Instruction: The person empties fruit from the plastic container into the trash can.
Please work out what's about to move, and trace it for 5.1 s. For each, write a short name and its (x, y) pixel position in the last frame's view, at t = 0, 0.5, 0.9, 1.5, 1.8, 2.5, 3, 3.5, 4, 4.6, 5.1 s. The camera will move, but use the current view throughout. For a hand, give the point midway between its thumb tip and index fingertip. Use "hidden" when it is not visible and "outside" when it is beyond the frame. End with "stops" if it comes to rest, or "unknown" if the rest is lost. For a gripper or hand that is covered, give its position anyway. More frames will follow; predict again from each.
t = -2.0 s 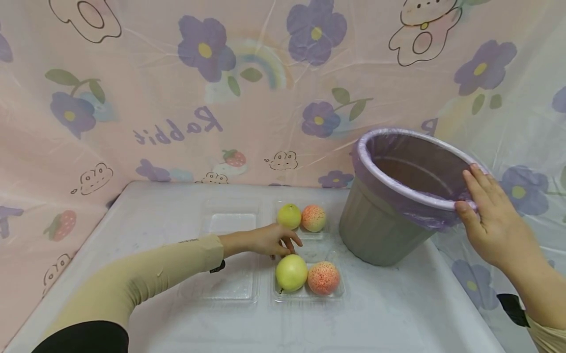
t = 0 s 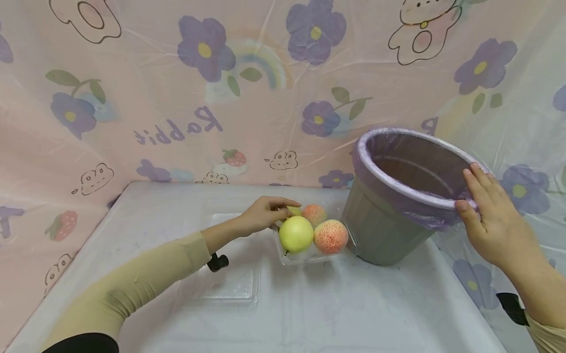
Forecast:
clear plastic container: (314, 239) (312, 208) (312, 174) (352, 138) (383, 132) (414, 136) (417, 138) (421, 146) (421, 146) (423, 134) (429, 129)
yellow-green pear: (296, 234) (292, 203) (292, 174) (325, 137) (357, 136) (396, 137) (402, 146) (401, 156) (399, 157) hidden hidden
speckled pink peach: (331, 236) (329, 200) (330, 169) (369, 132) (402, 129) (429, 133) (432, 138) (428, 150) (428, 153) hidden hidden
left hand: (298, 211) (291, 179) (289, 149) (320, 109) (351, 102) (397, 97) (417, 107) (421, 122) (421, 124) (426, 112) (416, 99)

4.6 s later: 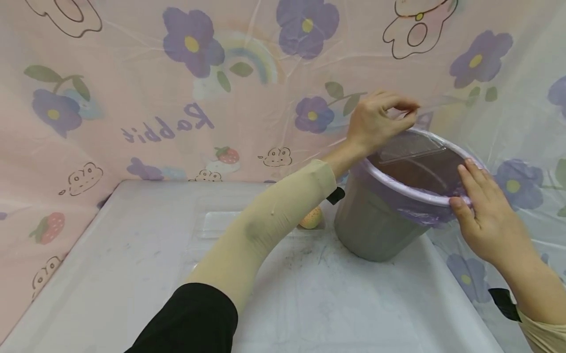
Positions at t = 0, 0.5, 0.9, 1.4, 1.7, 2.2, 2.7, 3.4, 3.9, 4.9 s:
clear plastic container: (417, 130) (424, 125) (421, 120) (401, 132) (364, 153) (320, 204) (310, 240) (307, 265) (305, 268) (303, 271)
left hand: (421, 108) (411, 94) (394, 86) (354, 100) (321, 130) (294, 179) (297, 217) (292, 242) (289, 244) (287, 241)

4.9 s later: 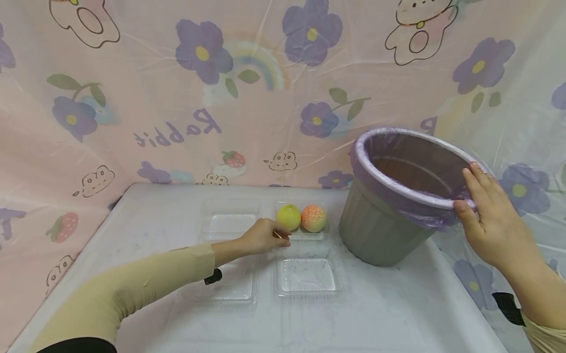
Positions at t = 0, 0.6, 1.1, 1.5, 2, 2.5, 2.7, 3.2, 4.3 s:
clear plastic container: (301, 223) (301, 223) (301, 223) (301, 223) (301, 223) (301, 220) (301, 220) (302, 217) (307, 203)
yellow-green pear: (288, 218) (288, 218) (288, 218) (288, 218) (288, 218) (288, 218) (288, 218) (291, 210) (296, 201)
speckled pink peach: (313, 219) (313, 219) (313, 219) (313, 219) (313, 219) (313, 219) (313, 219) (314, 217) (320, 203)
left hand: (292, 243) (288, 203) (286, 187) (289, 194) (287, 202) (288, 204) (289, 202) (293, 197) (293, 177)

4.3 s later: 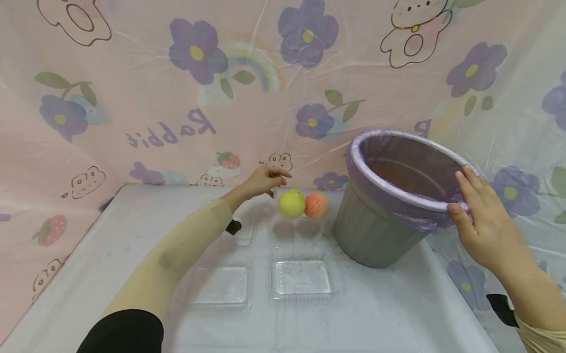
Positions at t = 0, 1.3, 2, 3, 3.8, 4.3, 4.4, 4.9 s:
clear plastic container: (302, 205) (300, 151) (353, 121) (405, 141) (404, 138) (401, 131) (402, 132) (413, 133)
yellow-green pear: (292, 204) (284, 153) (335, 126) (391, 145) (392, 148) hidden hidden hidden
speckled pink peach: (316, 205) (316, 144) (370, 118) (423, 139) (419, 139) hidden hidden hidden
left hand: (289, 179) (272, 124) (320, 92) (392, 102) (411, 115) (409, 108) (407, 107) (398, 100)

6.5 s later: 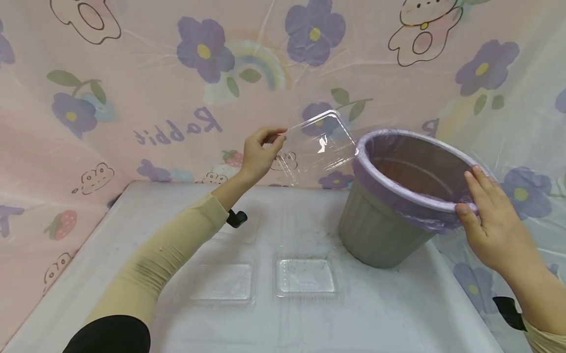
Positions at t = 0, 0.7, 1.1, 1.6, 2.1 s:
clear plastic container: (317, 148) (303, 183) (303, 212) (301, 222) (301, 225)
left hand: (287, 133) (283, 164) (290, 188) (292, 201) (289, 202)

